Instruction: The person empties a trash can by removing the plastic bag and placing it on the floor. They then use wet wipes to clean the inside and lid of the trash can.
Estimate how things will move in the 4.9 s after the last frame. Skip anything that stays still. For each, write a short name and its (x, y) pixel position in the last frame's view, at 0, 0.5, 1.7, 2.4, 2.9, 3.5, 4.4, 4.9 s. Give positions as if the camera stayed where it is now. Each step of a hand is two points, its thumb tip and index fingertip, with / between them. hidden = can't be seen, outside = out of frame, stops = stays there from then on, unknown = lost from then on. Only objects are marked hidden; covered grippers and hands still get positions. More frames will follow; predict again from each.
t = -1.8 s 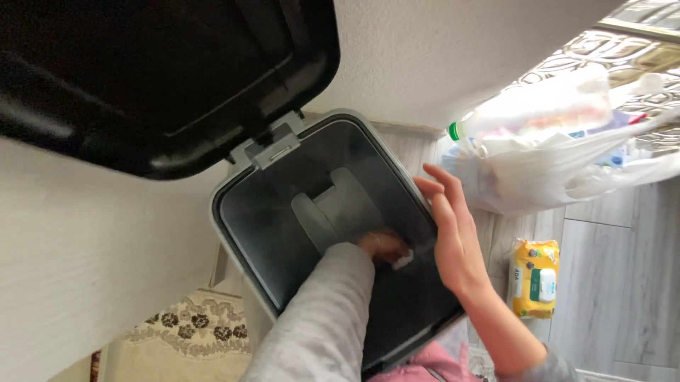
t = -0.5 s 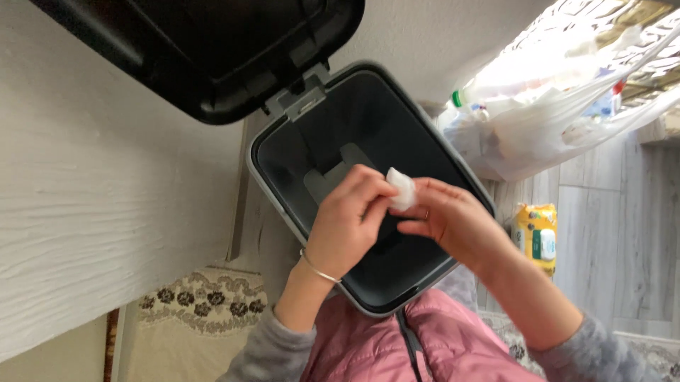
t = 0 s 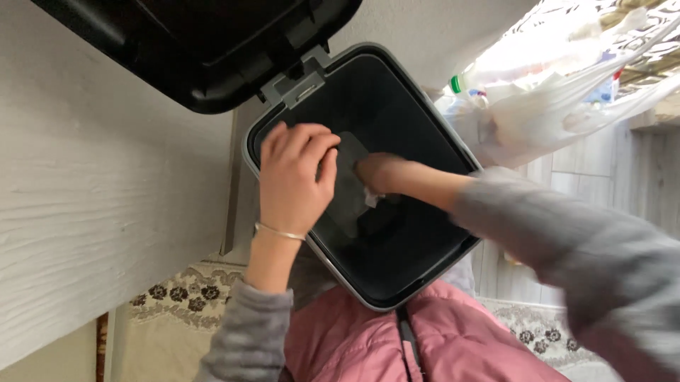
white wet wipe: (371, 195) (360, 214) hidden hidden hidden (349, 138) (356, 148) (349, 139)
left hand: (336, 148)/(339, 143) (329, 131)/(329, 108) (325, 129)/(324, 114) (331, 129)/(327, 119) (325, 126)/(329, 118) (303, 98)/(308, 70) (305, 93)/(313, 77) (307, 94)/(317, 85)
right hand: (369, 189)/(366, 182) (362, 211)/(362, 203) (362, 201)/(363, 195) (357, 203)/(358, 199) (359, 186)/(361, 184) (350, 163)/(349, 148) (349, 165)/(352, 157) (359, 163)/(362, 152)

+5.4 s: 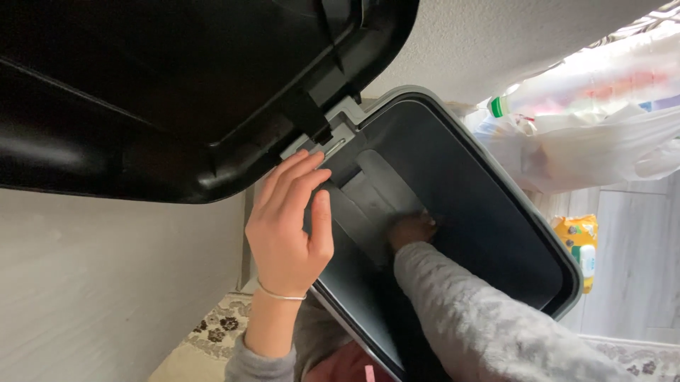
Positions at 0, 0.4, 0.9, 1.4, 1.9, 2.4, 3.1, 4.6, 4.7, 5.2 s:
white wet wipe: (430, 223) (411, 207) (390, 191) (369, 174) (325, 195) hidden hidden hidden (372, 205) hidden
right hand: (402, 222)/(412, 219) (376, 235)/(380, 233) (382, 216)/(380, 214) (372, 187)/(370, 180) (334, 207)/(329, 198) (335, 208)/(334, 205) (332, 210)/(333, 208) (380, 202)/(376, 198) (371, 201)/(370, 198) (371, 203)/(361, 202)

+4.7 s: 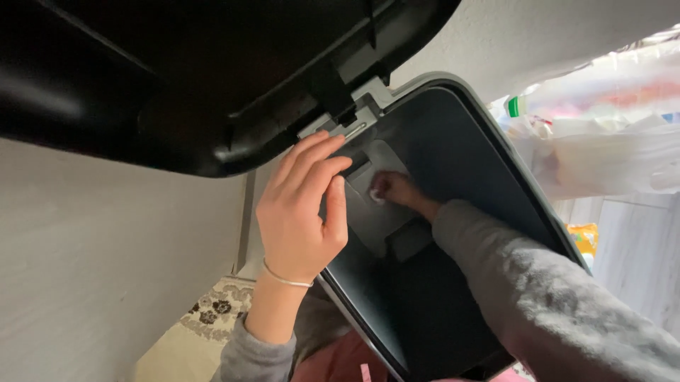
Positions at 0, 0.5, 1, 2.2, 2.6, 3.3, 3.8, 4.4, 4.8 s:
white wet wipe: (377, 195) hidden hidden hidden (373, 146) (354, 184) (438, 200) outside hidden
left hand: (339, 173)/(356, 160) (340, 170)/(356, 160) (338, 170)/(355, 161) (342, 177)/(357, 166) (344, 176)/(358, 167) (340, 176)/(359, 169) (340, 176)/(361, 173) (356, 202)/(381, 200) outside
right hand: (377, 191)/(376, 188) (377, 193)/(367, 191) (370, 170)/(367, 169) (389, 194)/(384, 188) (371, 164)/(375, 144) (362, 180)/(355, 174) (364, 201)/(363, 193) outside outside

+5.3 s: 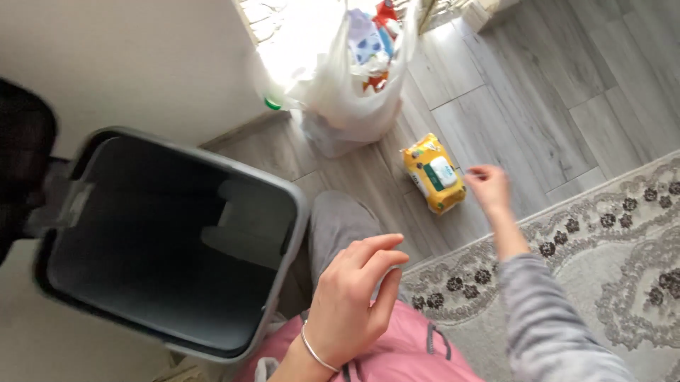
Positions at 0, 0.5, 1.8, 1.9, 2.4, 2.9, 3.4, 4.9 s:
white wet wipe: hidden hidden hidden hidden hidden hidden (418, 179) (489, 160)
yellow wet wipes pack: (435, 174) (428, 175) (415, 182) (417, 183) (410, 184) (416, 185) (412, 183) (419, 180)
left hand: (397, 272)/(404, 264) (416, 231)/(423, 227) (422, 222)/(413, 191) (424, 213)/(414, 191) (424, 200)/(415, 184) (409, 179)/(403, 181) (410, 178)/(403, 182) (434, 207)/(432, 191)
right hand: (465, 177)/(470, 169) (436, 179)/(441, 174) (433, 170)/(431, 172) (440, 167)/(438, 170) (434, 194)/(429, 192) (427, 189)/(426, 185) (423, 184)/(425, 183) (486, 152)/(483, 149)

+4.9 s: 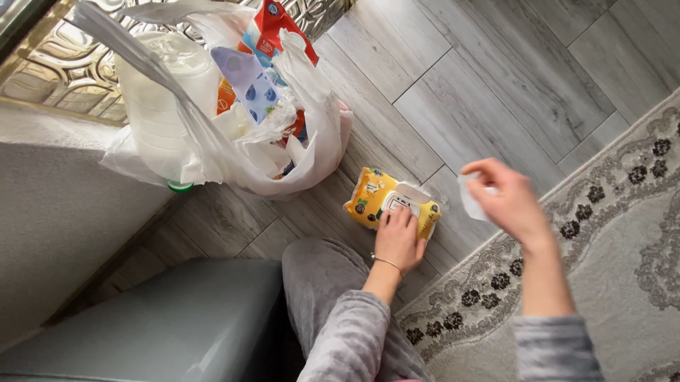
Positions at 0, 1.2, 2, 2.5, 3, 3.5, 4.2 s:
white wet wipe: (473, 197) (429, 238) (436, 234) (431, 246) (381, 236) (326, 307) outside
yellow wet wipes pack: (394, 207) (381, 219) (383, 214) (381, 218) (394, 253) stops
left hand: (420, 240)/(413, 221) (404, 271)/(386, 245) (402, 268)/(391, 256) (397, 265)/(390, 253) (377, 253)/(376, 249) (285, 333)/(287, 336) outside
right hand: (467, 189)/(462, 180) (396, 210)/(411, 202) (385, 229)/(386, 219) (380, 236)/(383, 220) (403, 203)/(379, 202) (366, 257)/(373, 240) outside

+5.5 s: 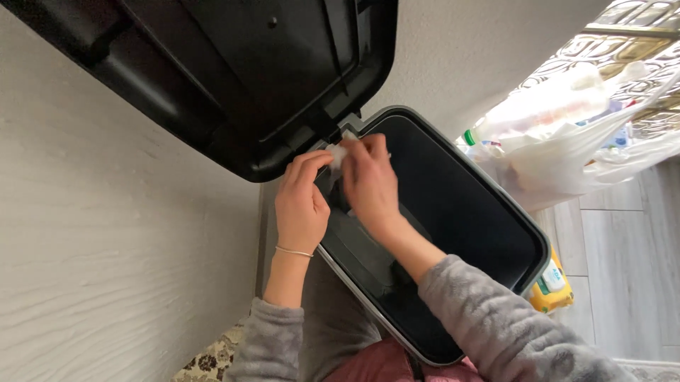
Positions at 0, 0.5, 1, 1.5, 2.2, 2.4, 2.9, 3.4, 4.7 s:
white wet wipe: (340, 153) (335, 176) (382, 137) (365, 162) (315, 197) (333, 246) (336, 259) (450, 330) (480, 247)
left hand: (304, 177)/(334, 159) (304, 179)/(332, 161) (306, 177)/(336, 164) (308, 175)/(337, 168) (299, 175)/(323, 163) (301, 178)/(322, 167) (299, 181)/(321, 172) (302, 186)/(317, 172) (375, 222)/(385, 211)
right hand: (344, 161)/(341, 147) (338, 177)/(340, 169) (365, 154)/(379, 138) (359, 167)/(362, 163) (313, 212)/(315, 207) (341, 254)/(336, 252) (351, 271)/(342, 278) (496, 329)/(485, 356) (489, 285)/(497, 289)

